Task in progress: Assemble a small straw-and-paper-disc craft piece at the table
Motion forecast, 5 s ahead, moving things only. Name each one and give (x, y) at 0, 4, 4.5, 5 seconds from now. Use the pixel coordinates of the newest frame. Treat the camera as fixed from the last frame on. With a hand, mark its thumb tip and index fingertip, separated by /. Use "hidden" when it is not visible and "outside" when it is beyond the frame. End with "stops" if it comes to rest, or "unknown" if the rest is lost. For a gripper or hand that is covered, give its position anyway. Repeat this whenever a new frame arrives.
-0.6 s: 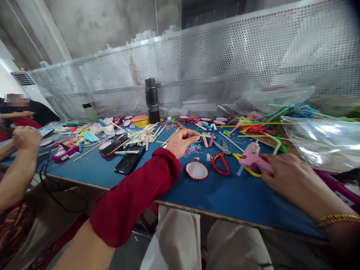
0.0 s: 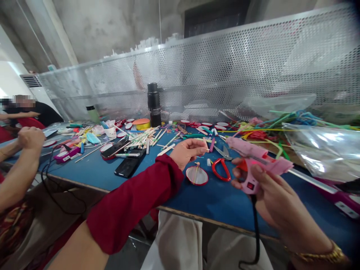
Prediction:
pink hot glue gun: (256, 161) hidden (260, 171) (255, 167)

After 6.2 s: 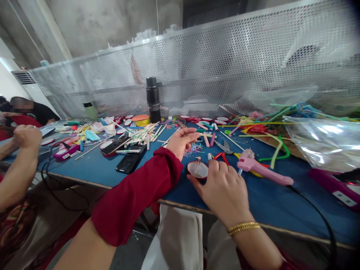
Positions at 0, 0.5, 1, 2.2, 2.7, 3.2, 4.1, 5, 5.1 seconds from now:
short thin straw piece: (201, 134) (200, 133) (213, 140) (216, 146) (215, 154) (212, 153) (222, 148) (211, 163) (212, 162)
left hand: (201, 133)/(195, 131) (200, 132)/(195, 129) (211, 141)/(206, 136) (213, 147)/(210, 144) (202, 156)/(195, 158) (213, 152)/(207, 150) (198, 161)/(191, 163) (190, 158)/(188, 160) (192, 156)/(189, 158)
right hand: (192, 172)/(208, 168) (193, 170)/(205, 165) (219, 147)/(219, 143) (223, 147)/(224, 150) (216, 156)/(216, 158) (213, 150)/(216, 155) (223, 148)/(225, 149) (213, 160)/(214, 161) (214, 159)/(215, 159)

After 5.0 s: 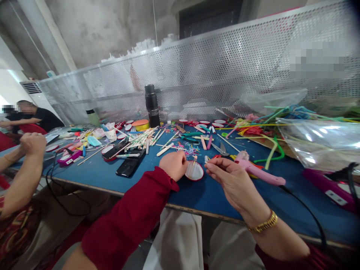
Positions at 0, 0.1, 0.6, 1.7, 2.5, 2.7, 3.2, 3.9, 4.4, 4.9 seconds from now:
red-rimmed paper disc with stick: (193, 171) (193, 169) (203, 169) (204, 175) stops
short thin straw piece: (205, 165) (206, 165) (212, 152) (209, 155) stops
left hand: (187, 161)/(185, 164) (189, 159)/(186, 161) (201, 162)/(195, 163) (202, 167)/(198, 166) stops
right hand: (206, 162)/(208, 163) (207, 161)/(210, 161) (213, 154)/(215, 154) stops

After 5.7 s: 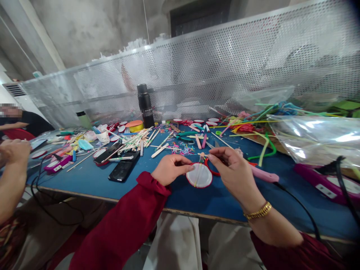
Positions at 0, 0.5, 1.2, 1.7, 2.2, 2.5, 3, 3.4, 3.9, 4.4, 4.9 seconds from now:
red-rimmed paper disc with stick: (199, 175) (199, 176) (199, 176) (200, 177) (199, 177) (199, 178) (199, 177) (199, 176) (199, 176) (198, 174) (195, 167)
short thin straw piece: (203, 154) (203, 155) (203, 155) (203, 155) (203, 155) (203, 156) (203, 155) (203, 155) (203, 155) (202, 153) (194, 149)
left hand: (198, 167)/(194, 167) (198, 167)/(194, 167) (198, 167)/(194, 167) (199, 168)/(195, 168) (200, 168)/(194, 168) (200, 169)/(195, 168) (200, 168)/(195, 168) (200, 167)/(194, 167) (200, 167)/(195, 167) (197, 165)/(192, 165) (192, 160)/(187, 160)
right hand: (207, 154)/(209, 153) (208, 153)/(209, 153) (208, 153)/(209, 153) (207, 154)/(209, 153) (207, 154)/(209, 153) (206, 154)/(209, 153) (208, 153)/(209, 153) (210, 152)/(209, 153) (210, 152)/(208, 153) (211, 151)/(210, 153) (219, 155)/(217, 154)

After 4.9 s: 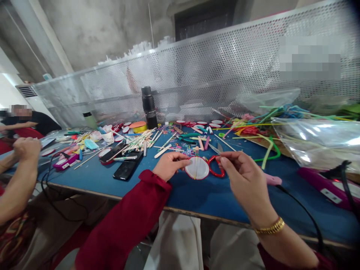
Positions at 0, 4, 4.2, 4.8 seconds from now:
red-rimmed white paper disc: hidden hidden (186, 112) (191, 155)

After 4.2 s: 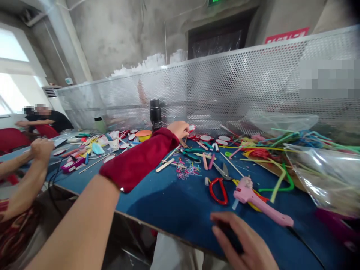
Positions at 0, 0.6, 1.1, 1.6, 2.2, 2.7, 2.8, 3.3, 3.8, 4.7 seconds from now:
red-rimmed white paper disc: (191, 128) (193, 174) (181, 191) (188, 184) (193, 185) (189, 188) (188, 187) (188, 180) (190, 173) (188, 173)
left hand: (189, 135)/(188, 134) (176, 161)/(181, 159) (171, 164)/(172, 162) (170, 162)/(166, 160) (171, 158)/(173, 155) unknown
right hand: (214, 225)/(212, 215) (189, 162)/(189, 167) (175, 177)/(176, 181) (182, 171)/(183, 175) (186, 171)/(188, 176) (183, 179)/(182, 180) (183, 179)/(182, 180) (187, 172)/(183, 172) (186, 166)/(186, 160) (184, 166)/(184, 160)

